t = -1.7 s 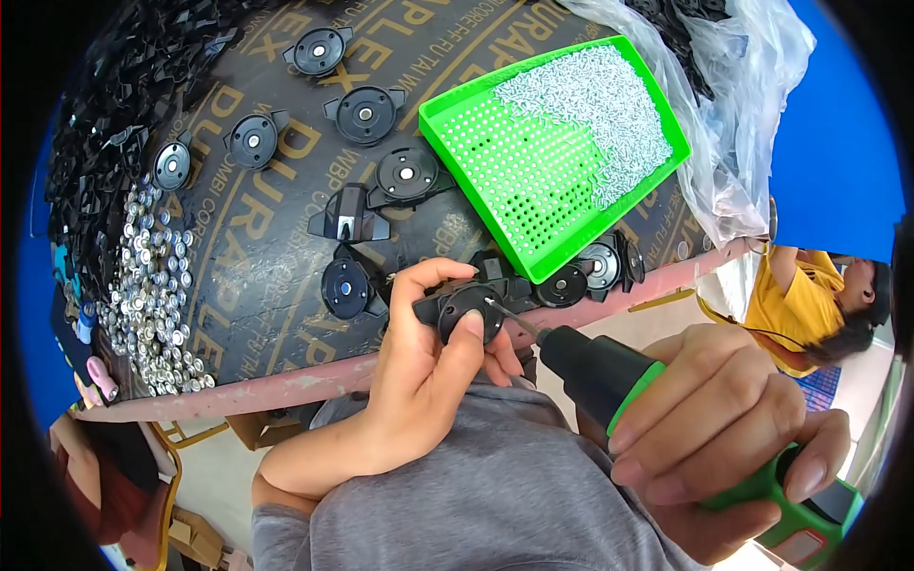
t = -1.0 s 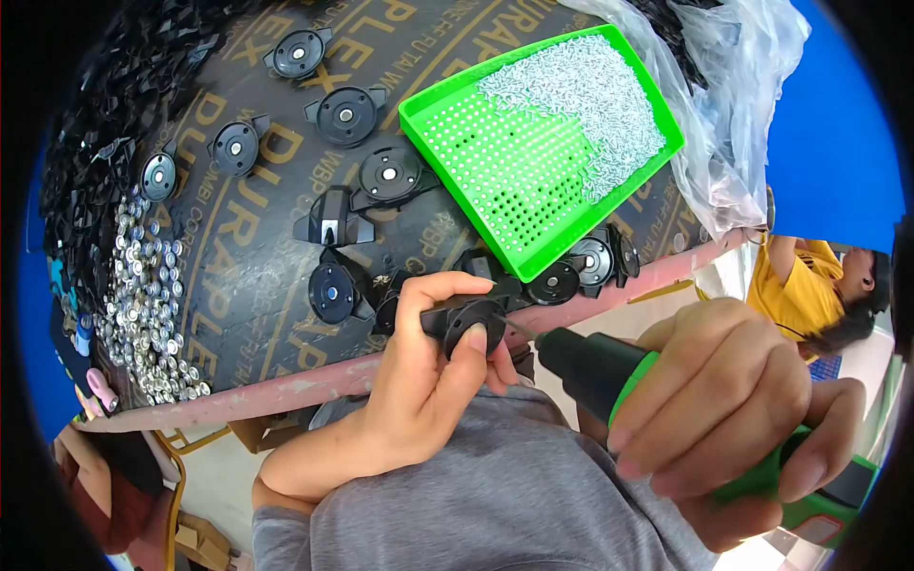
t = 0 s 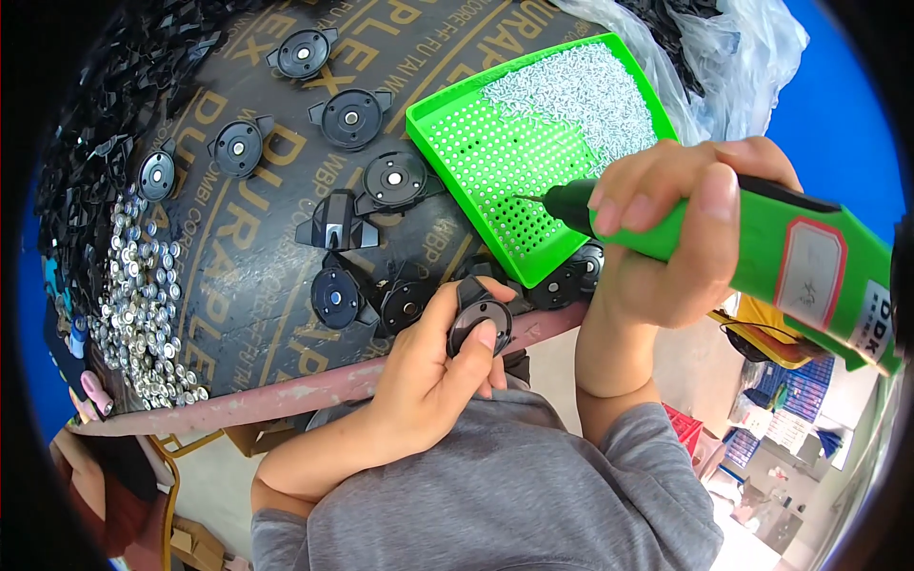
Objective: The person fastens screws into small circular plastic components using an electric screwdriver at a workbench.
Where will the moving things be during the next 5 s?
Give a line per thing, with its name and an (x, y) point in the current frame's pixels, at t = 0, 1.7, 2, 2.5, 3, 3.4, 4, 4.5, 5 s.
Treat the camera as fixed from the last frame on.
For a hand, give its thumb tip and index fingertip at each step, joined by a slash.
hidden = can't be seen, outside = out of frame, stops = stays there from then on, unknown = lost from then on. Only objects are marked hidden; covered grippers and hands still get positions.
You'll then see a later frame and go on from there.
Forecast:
green electric screwdriver: (721, 240) (713, 228) (733, 374) (647, 439) (722, 438) (761, 292) (742, 227) (706, 449) (704, 422)
round black plastic component: (480, 324) (474, 329) (471, 319) (470, 321) (478, 314) (442, 237) stops
round black plastic component: (238, 147) (238, 147) (238, 147) (238, 147) (238, 147) (238, 147) (400, 328) (481, 308) (486, 300)
left hand: (491, 323)/(503, 296) (497, 339)/(491, 309) (484, 322)/(482, 298) (483, 324)/(475, 301) (497, 331)/(472, 268) (236, 154)/(207, 96) (414, 339)/(391, 262) (488, 311)/(481, 266) (495, 312)/(487, 265)
right hand: (715, 175)/(717, 125) (719, 163)/(723, 118) (827, 446)/(838, 370) outside/(744, 540) (728, 567)/(804, 501) (813, 290)/(830, 205) (707, 153)/(715, 118) unknown

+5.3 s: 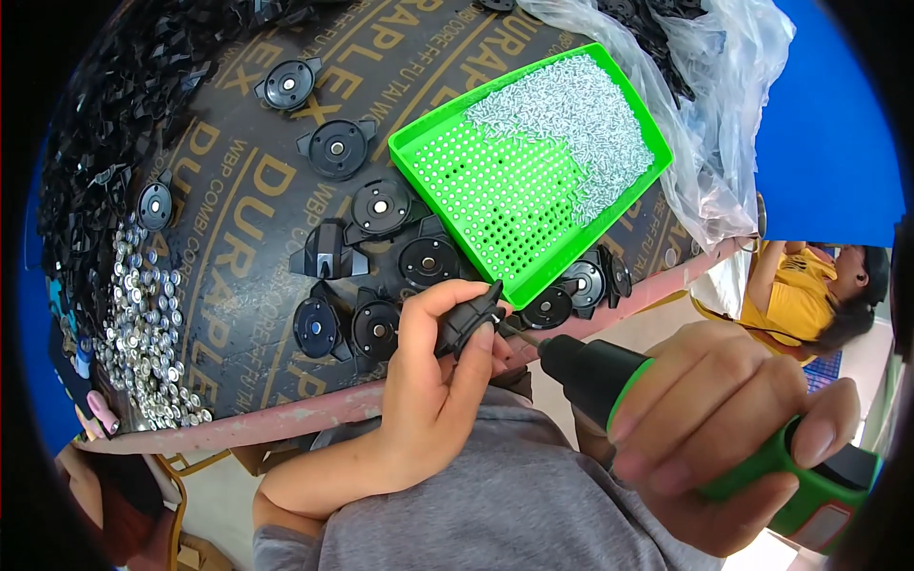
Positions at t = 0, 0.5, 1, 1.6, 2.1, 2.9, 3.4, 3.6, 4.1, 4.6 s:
green electric screwdriver: (688, 428) (686, 441) (707, 463) (674, 454) (670, 462) (679, 321) (698, 500) (616, 495) (600, 480) (701, 305)
round black plastic component: (470, 320) (467, 331) (471, 334) (464, 333) (471, 339) (466, 354) (475, 347) (464, 349) (464, 353) (460, 343)
left hand: (484, 337)/(474, 287) (485, 344)/(478, 295) (473, 325)/(481, 293) (472, 332)/(467, 291) (483, 345)/(474, 300) (482, 357)/(481, 313) (486, 349)/(493, 309) (476, 346)/(480, 309) (476, 358)/(480, 316) (467, 339)/(477, 312)
right hand: (773, 513)/(817, 420) (771, 516)/(809, 440) (787, 548)/(825, 475) (741, 557)/(799, 489) outside (673, 275)/(688, 206) (777, 566)/(783, 539) unknown

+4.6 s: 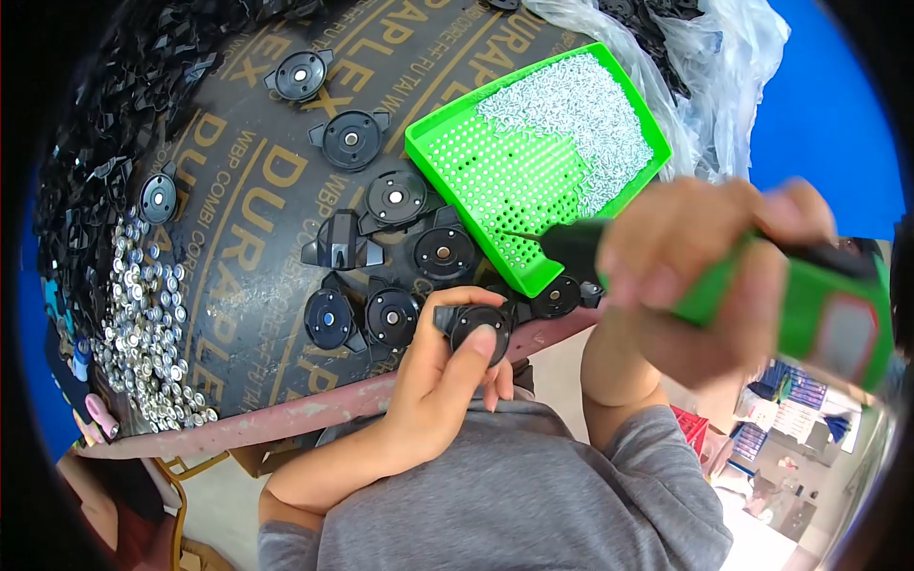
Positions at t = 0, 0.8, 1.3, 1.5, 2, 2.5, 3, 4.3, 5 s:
green electric screwdriver: (721, 283) (713, 449) (648, 463) (659, 473) (750, 231) (732, 205) (747, 366) (710, 195) (724, 221)
round black plastic component: (478, 331) (476, 337) (471, 328) (475, 330) (436, 331) stops
round black plastic component: (351, 138) (351, 138) (351, 138) (351, 138) (351, 138) (347, 136) (427, 244) (427, 241) (448, 262)
left hand: (486, 327)/(493, 301) (462, 315)/(494, 308) (461, 314)/(486, 301) (467, 318)/(485, 302) (354, 206)/(317, 116) (355, 139)/(337, 101) (442, 247)/(449, 208) (448, 243)/(450, 218) (462, 260)/(467, 269)
right hand: (771, 268)/(776, 162) (771, 553)/(825, 488) outside/(670, 545) (624, 560)/(704, 486) (758, 166)/(751, 120) (699, 145)/(703, 116) unknown

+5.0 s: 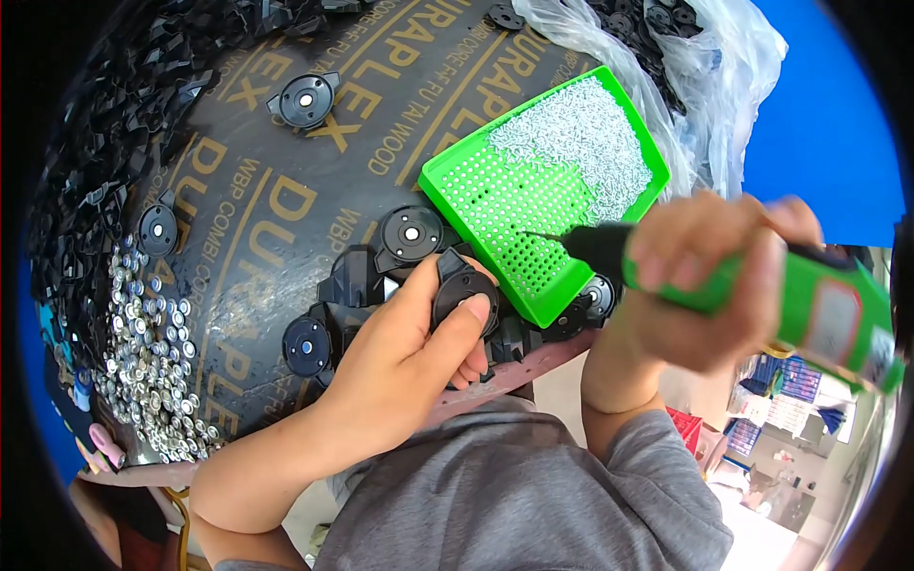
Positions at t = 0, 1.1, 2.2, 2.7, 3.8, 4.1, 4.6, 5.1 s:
green electric screwdriver: (728, 278) (743, 354) (703, 413) (683, 398) (735, 252) (730, 249) (742, 272) (680, 414)
round black plastic component: (464, 298) (463, 292) (470, 293) (477, 307) (417, 328) hidden hidden hidden
round black plastic component: (157, 230) (157, 230) (157, 230) (157, 230) (253, 187) (434, 299) (467, 315) (464, 316)
left hand: (480, 299)/(482, 304) (471, 305)/(464, 282) (483, 304)/(468, 317) (486, 325)/(466, 326) (257, 213)/(249, 166) (444, 301)/(453, 245) (483, 323)/(481, 296) (478, 328)/(482, 300)
right hand: (783, 257)/(780, 191) (793, 398)/(827, 314) (795, 501)/(833, 418) (787, 487)/(801, 412) (727, 197)/(728, 160) (712, 192)/(718, 156) (761, 234)/(763, 182) (759, 511)/(808, 429)

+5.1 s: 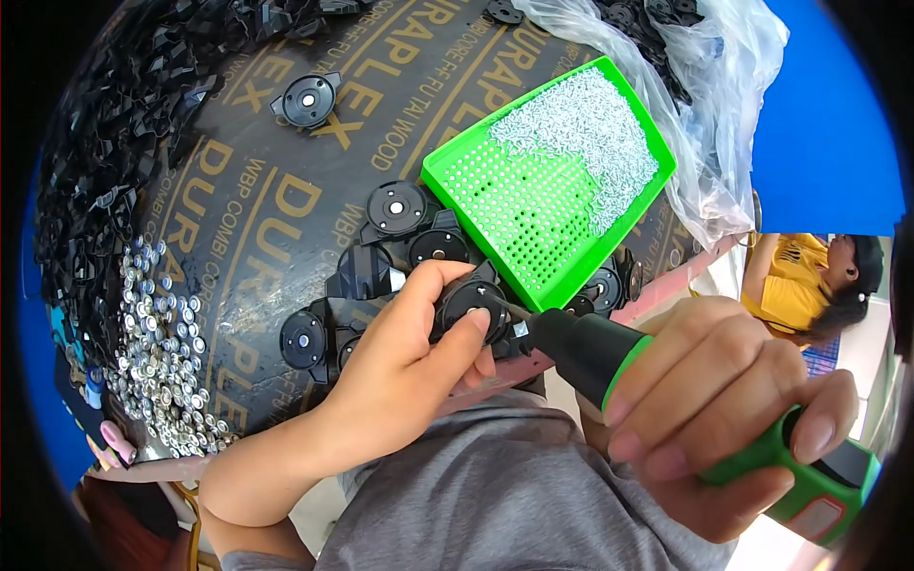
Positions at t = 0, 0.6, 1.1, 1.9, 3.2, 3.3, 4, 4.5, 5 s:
green electric screwdriver: (685, 403) (705, 401) (719, 413) (719, 420) (731, 258) (727, 244) (759, 311) (712, 415) (726, 415)
round black plastic component: (471, 308) (480, 307) (456, 300) (473, 311) (479, 314) (477, 313) (478, 310) (476, 308) (493, 324)
left hand: (485, 320)/(489, 292) (490, 311)/(498, 289) (488, 299)/(482, 289) (482, 309)/(489, 296) (500, 330)/(504, 285) (498, 325)/(506, 290) (492, 316)/(502, 298) (491, 317)/(501, 296) (501, 337)/(506, 316)
right hand: (769, 509)/(822, 418) (785, 506)/(826, 422) (794, 512)/(832, 423) (800, 517)/(839, 436) (740, 217)/(744, 150) (731, 204)/(731, 142) (814, 316)/(832, 240) (789, 505)/(831, 427) (812, 497)/(834, 430)

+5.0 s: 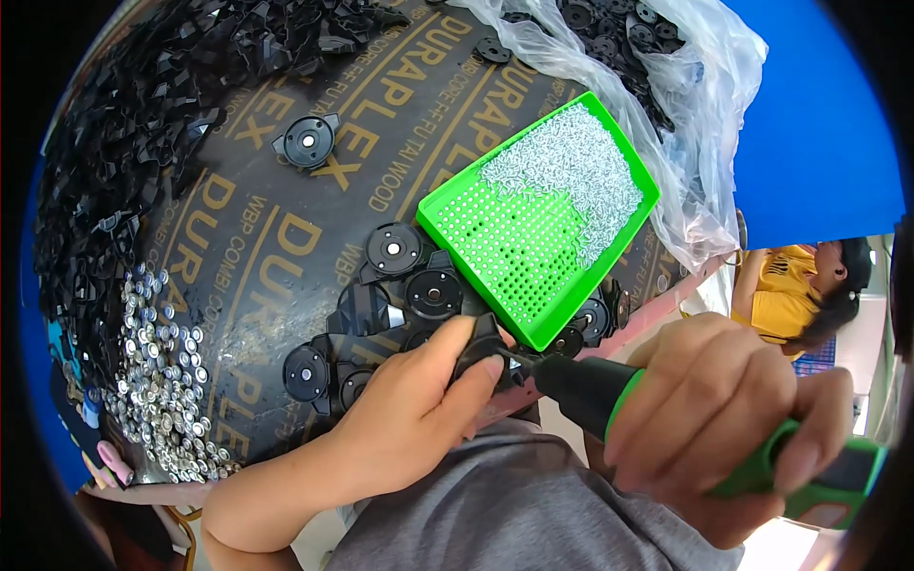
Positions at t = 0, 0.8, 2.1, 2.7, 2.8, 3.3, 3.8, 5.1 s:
green electric screwdriver: (693, 428) (689, 266) (681, 424) (733, 295) (722, 275) (690, 259) (668, 390) (685, 396)
round black plastic component: (483, 357) (438, 316) (466, 360) (388, 272) stops
round black plastic component: (308, 141) (308, 141) (308, 141) (306, 146) (297, 155) (446, 327) (455, 329) (447, 329)
left hand: (491, 369)/(494, 349) (456, 322)/(461, 291) (460, 375)/(446, 337) (315, 153)/(291, 119) (314, 151)/(298, 130) (464, 326)/(470, 290) (472, 329)/(479, 296) (471, 311)/(470, 284)
right hand: (785, 494)/(800, 433) (668, 227)/(677, 182) (773, 528)/(837, 464) (768, 265)/(764, 211) (735, 228)/(739, 190) (681, 206)/(688, 165) (766, 507)/(830, 391) (793, 468)/(812, 381)

